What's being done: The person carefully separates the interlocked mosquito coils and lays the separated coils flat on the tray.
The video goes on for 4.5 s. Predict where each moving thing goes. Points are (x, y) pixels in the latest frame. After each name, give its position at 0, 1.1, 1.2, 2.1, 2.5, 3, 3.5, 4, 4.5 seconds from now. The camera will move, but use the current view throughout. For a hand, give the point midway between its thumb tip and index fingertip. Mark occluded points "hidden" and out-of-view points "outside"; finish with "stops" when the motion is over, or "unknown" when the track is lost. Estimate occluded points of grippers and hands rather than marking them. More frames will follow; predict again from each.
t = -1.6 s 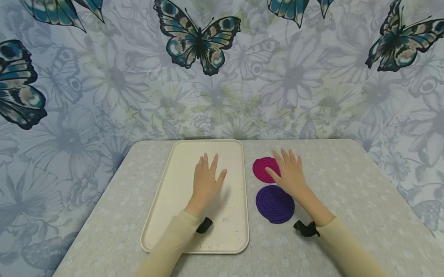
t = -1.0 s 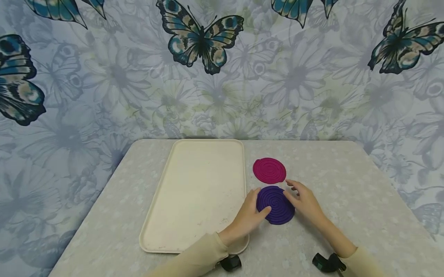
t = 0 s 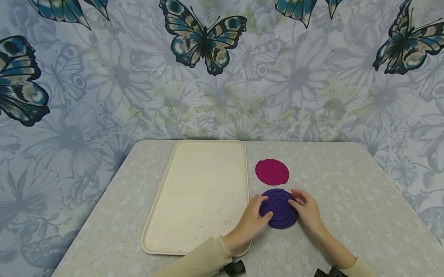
purple spiral mosquito coil: (279, 209) (266, 169) (263, 163) (257, 150) (252, 155) (256, 152) (249, 146) (248, 144) (249, 143)
purple spiral mosquito coil: (280, 209) (267, 169) (264, 164) (258, 150) (253, 156) (257, 152) (250, 147) (250, 144) (251, 143)
left hand: (264, 204) (243, 161) (239, 154) (236, 152) (227, 146) (242, 157) (240, 152) (242, 151) (246, 155)
right hand: (283, 195) (273, 160) (270, 155) (266, 148) (255, 153) (257, 152) (247, 153) (244, 154) (247, 151)

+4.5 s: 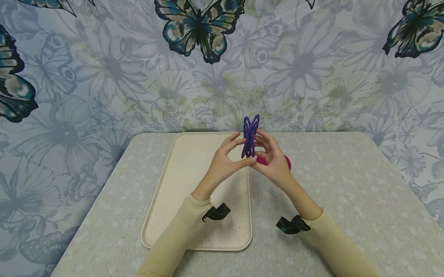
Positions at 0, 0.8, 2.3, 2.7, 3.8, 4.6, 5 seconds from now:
purple spiral mosquito coil: (248, 137) (252, 130) (248, 145) (249, 144) (240, 139) stops
purple spiral mosquito coil: (250, 137) (246, 132) (255, 144) (258, 145) (258, 142) (260, 138) (262, 141)
left hand: (245, 149) (238, 144) (239, 146) (238, 147) (222, 137) (220, 133) (219, 133)
right hand: (247, 146) (250, 151) (253, 142) (255, 144) (265, 141) (268, 135) (271, 133)

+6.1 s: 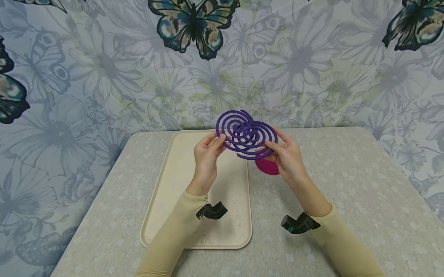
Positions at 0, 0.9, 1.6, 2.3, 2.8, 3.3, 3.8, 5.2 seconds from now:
purple spiral mosquito coil: (236, 130) (228, 131) (233, 133) (220, 128) (203, 130) (193, 142) (193, 150) (194, 151)
purple spiral mosquito coil: (256, 140) (253, 140) (258, 141) (269, 136) (266, 136) (257, 140) (252, 147) (227, 147)
left hand: (218, 134) (206, 129) (212, 130) (198, 125) (185, 130) (176, 141) (174, 148) (171, 145)
right hand: (264, 134) (261, 134) (265, 133) (275, 128) (273, 129) (266, 133) (258, 138) (230, 141)

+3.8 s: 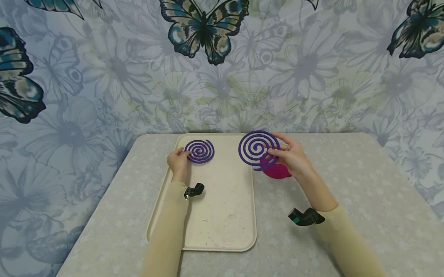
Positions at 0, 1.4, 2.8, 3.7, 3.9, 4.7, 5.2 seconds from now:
purple spiral mosquito coil: (259, 149) (231, 149) (232, 153) stops
pink spiral mosquito coil: (276, 167) (276, 167) (278, 165) (281, 165) (277, 158) (255, 153) (262, 153)
pink spiral mosquito coil: (277, 168) (277, 168) (279, 166) (282, 165) (279, 159) (256, 154) (264, 154)
left hand: (181, 149) (178, 146) (261, 156) (259, 158) (252, 154) (231, 147) (244, 154)
right hand: (264, 141) (235, 144) (286, 155) (285, 156) (281, 152) (262, 140) (264, 140)

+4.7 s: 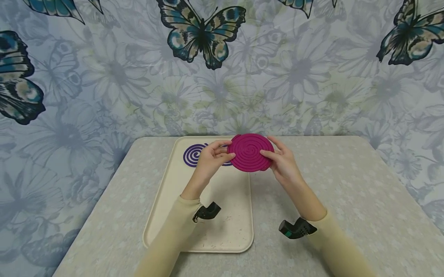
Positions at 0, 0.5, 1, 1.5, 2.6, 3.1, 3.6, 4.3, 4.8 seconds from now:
pink spiral mosquito coil: (250, 152) (254, 152) (250, 145) (248, 143) (241, 145) (239, 143) (234, 141) (231, 139) (227, 139)
pink spiral mosquito coil: (252, 153) (255, 153) (251, 146) (250, 143) (250, 143) (251, 142) (257, 140) stops
left hand: (228, 149) (241, 156) (244, 154) (244, 155) (240, 158) (239, 157) (234, 153) (226, 143) (221, 142)
right hand: (258, 143) (260, 142) (254, 141) (248, 145) (246, 150) (242, 153) (244, 152) stops

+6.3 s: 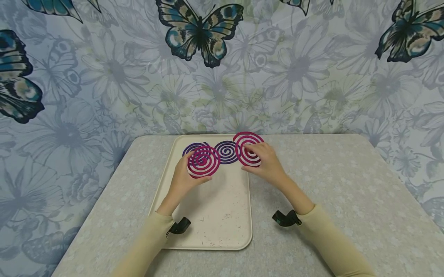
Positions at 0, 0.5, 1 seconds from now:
pink spiral mosquito coil: (203, 162) (194, 176) (193, 181)
pink spiral mosquito coil: (250, 149) (242, 157) (230, 170)
left hand: (197, 164) (187, 176) (186, 182)
right hand: (237, 157) (230, 165) (220, 178)

